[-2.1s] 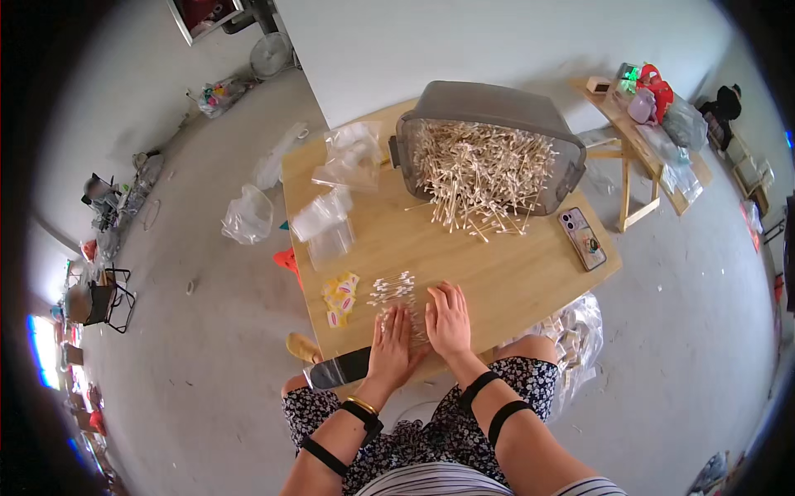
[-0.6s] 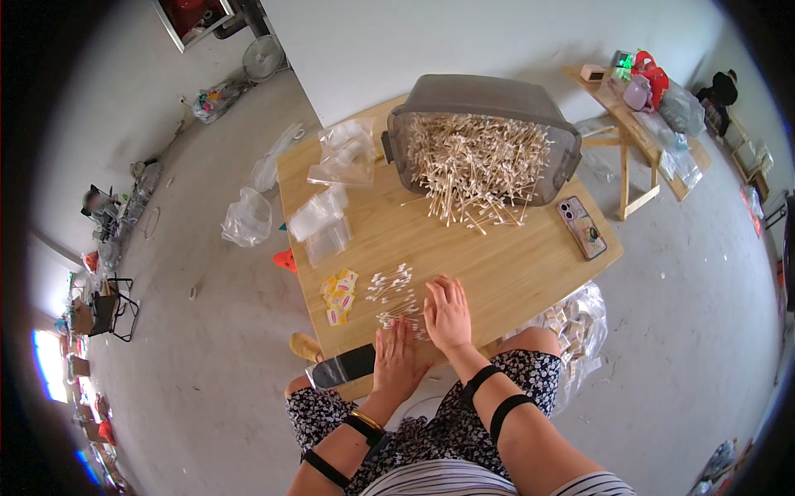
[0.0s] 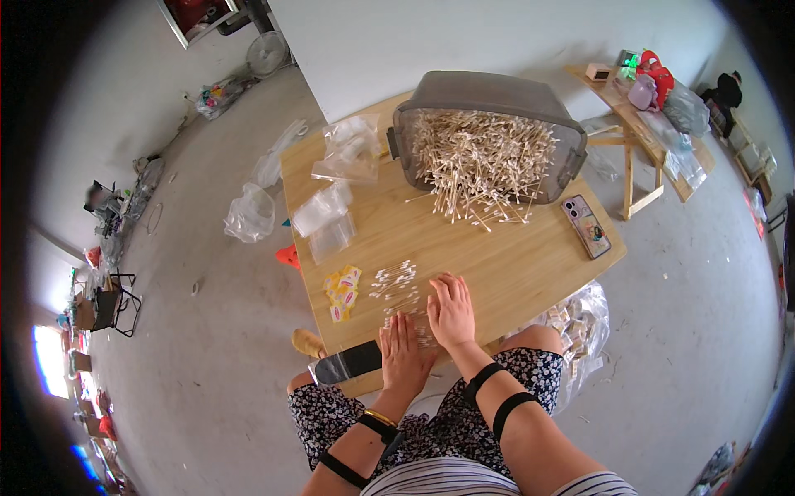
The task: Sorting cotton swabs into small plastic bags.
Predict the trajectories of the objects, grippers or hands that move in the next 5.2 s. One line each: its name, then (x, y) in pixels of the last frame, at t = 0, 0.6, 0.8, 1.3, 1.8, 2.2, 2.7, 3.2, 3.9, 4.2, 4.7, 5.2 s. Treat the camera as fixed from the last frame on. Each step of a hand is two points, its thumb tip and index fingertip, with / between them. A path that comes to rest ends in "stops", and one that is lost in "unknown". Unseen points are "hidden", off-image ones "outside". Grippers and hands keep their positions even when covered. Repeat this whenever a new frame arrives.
left hand: (436, 353)/(407, 319) (433, 351)/(410, 316) (434, 346)/(408, 310) (425, 346)/(400, 297) unknown
right hand: (431, 298)/(435, 281) (432, 299)/(435, 282) (432, 298)/(435, 281) (433, 297)/(435, 282) (433, 298)/(434, 282) (438, 298)/(437, 282) (436, 298)/(435, 282) (436, 298)/(434, 282) (439, 299)/(435, 282) (435, 273)/(433, 252) (439, 277)/(436, 253) (448, 301)/(449, 273)

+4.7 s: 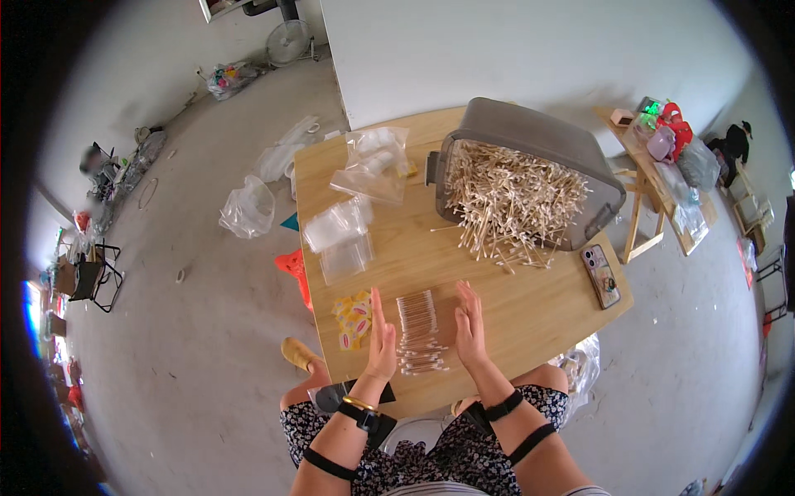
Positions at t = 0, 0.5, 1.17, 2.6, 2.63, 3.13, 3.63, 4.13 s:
left hand: (394, 319)/(376, 285) (413, 347)/(383, 317) unknown
right hand: (455, 313)/(454, 287) (461, 338)/(466, 310) (463, 336)/(475, 310) (460, 334)/(473, 309) (462, 334)/(475, 309) (471, 326)/(480, 302) (474, 237)/(463, 224) (433, 256)/(431, 252)

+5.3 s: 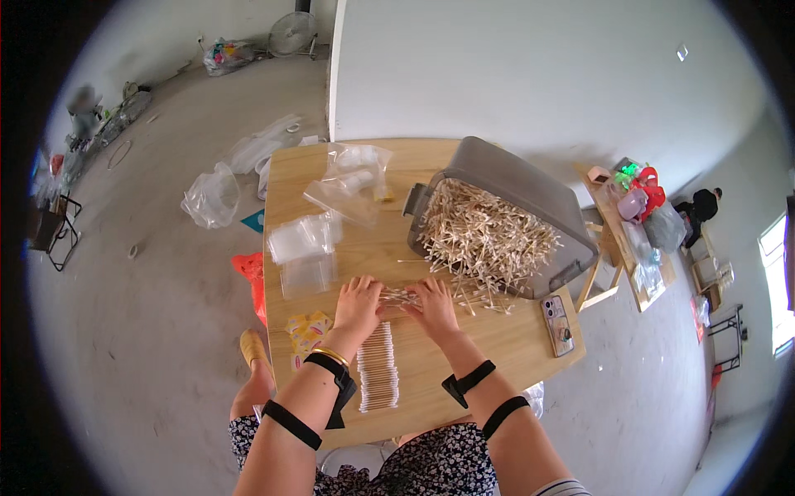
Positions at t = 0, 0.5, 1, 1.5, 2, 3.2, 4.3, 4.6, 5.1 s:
second bunch of cotton swabs: (397, 298) (397, 302) (381, 303) (380, 306) (376, 309) (373, 307) (368, 305) (371, 308) (373, 311)
left hand: (380, 305)/(381, 286) (373, 310)/(373, 305) (370, 321)/(360, 289) (383, 328)/(371, 296) (389, 329)/(382, 293) (396, 341)/(375, 298) (366, 306)/(343, 271) (354, 299)/(335, 272) (364, 306)/(345, 277)
right hand: (405, 306)/(409, 290) (425, 299)/(428, 296) (409, 303)/(403, 283) (395, 292)/(394, 289) (382, 294)/(380, 278) (415, 342)/(439, 319) (417, 341)/(437, 318) (419, 316)/(425, 291) (393, 304)/(393, 276)

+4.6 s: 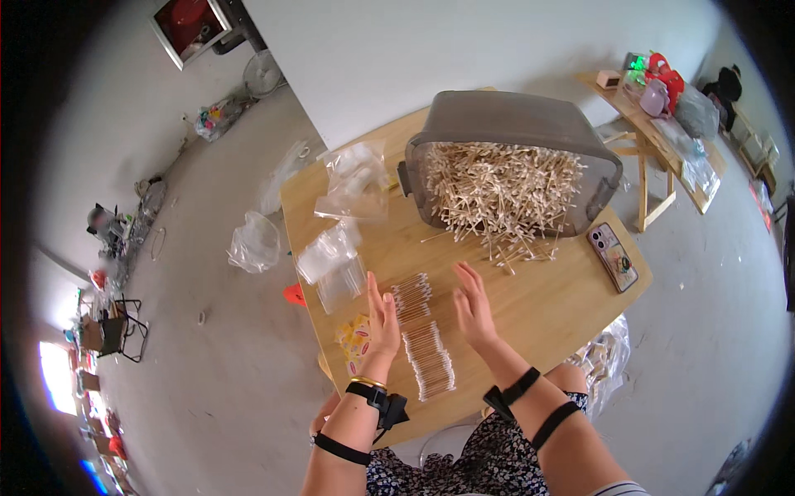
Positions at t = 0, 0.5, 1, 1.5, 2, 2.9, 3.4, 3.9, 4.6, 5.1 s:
left hand: (390, 294)/(370, 274) (401, 298)/(380, 275) (399, 402)/(380, 374) (403, 453)/(392, 431) outside (211, 481)/(195, 465) (201, 466)/(187, 449) (201, 454)/(187, 438) (202, 450)/(189, 433) (205, 447)/(192, 431)
right hand: (460, 291)/(460, 264) (432, 286)/(424, 259) (486, 363)/(481, 338) (486, 401)/(486, 371) (487, 395)/(488, 370) (587, 398)/(591, 395) (577, 400)/(583, 397) stops

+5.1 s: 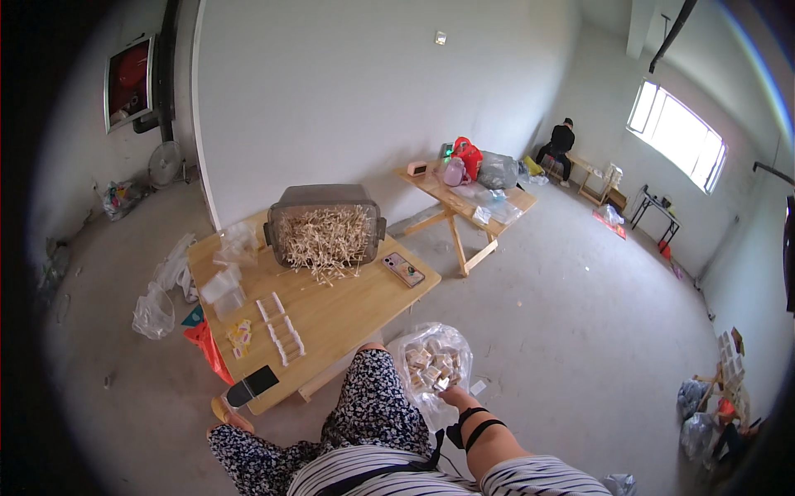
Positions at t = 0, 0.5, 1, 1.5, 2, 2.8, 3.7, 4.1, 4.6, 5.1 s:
left hand: (121, 450)/(110, 434) (141, 435)/(136, 425) (169, 416)/(168, 414) (170, 424)/(169, 423) (174, 437)/(170, 436) (164, 432)/(159, 425) (234, 385)/(225, 374) (258, 402)/(258, 392) (287, 393)/(287, 382) (296, 396)/(296, 385)
right hand: (433, 394)/(441, 392) (438, 380)/(439, 381) (379, 375)/(380, 376) (382, 386)/(383, 386) (386, 393)/(387, 393) (443, 392)/(444, 393) (331, 329)/(329, 328) (326, 345)/(327, 349) (314, 359)/(313, 352) (306, 361)/(304, 345)

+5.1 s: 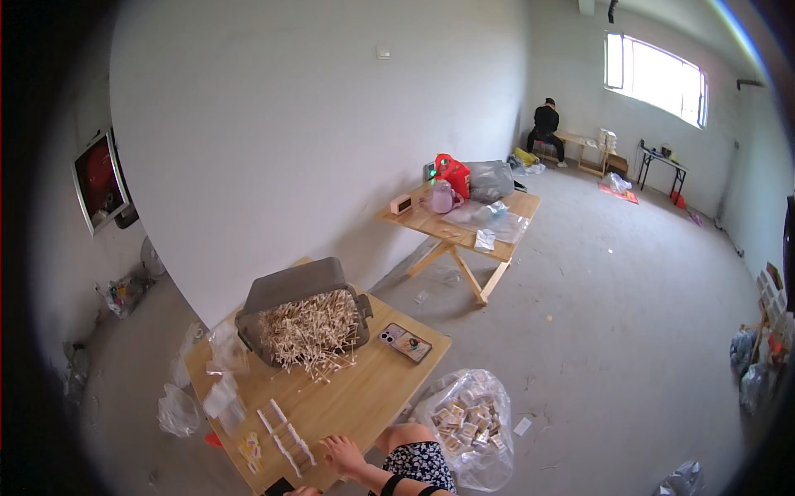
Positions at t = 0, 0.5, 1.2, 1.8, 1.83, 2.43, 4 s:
left hand: outside/(319, 490) (311, 486)/(306, 480) (323, 489)/(299, 472) (336, 473)/(307, 457) (336, 473)/(307, 457) (339, 480)/(311, 461) (272, 468)/(258, 464)
right hand: (328, 457)/(323, 440) (331, 456)/(324, 445) (323, 459)/(311, 451) (325, 456)/(314, 450) (325, 456)/(314, 450) (336, 468)/(323, 447) (324, 486)/(317, 455)

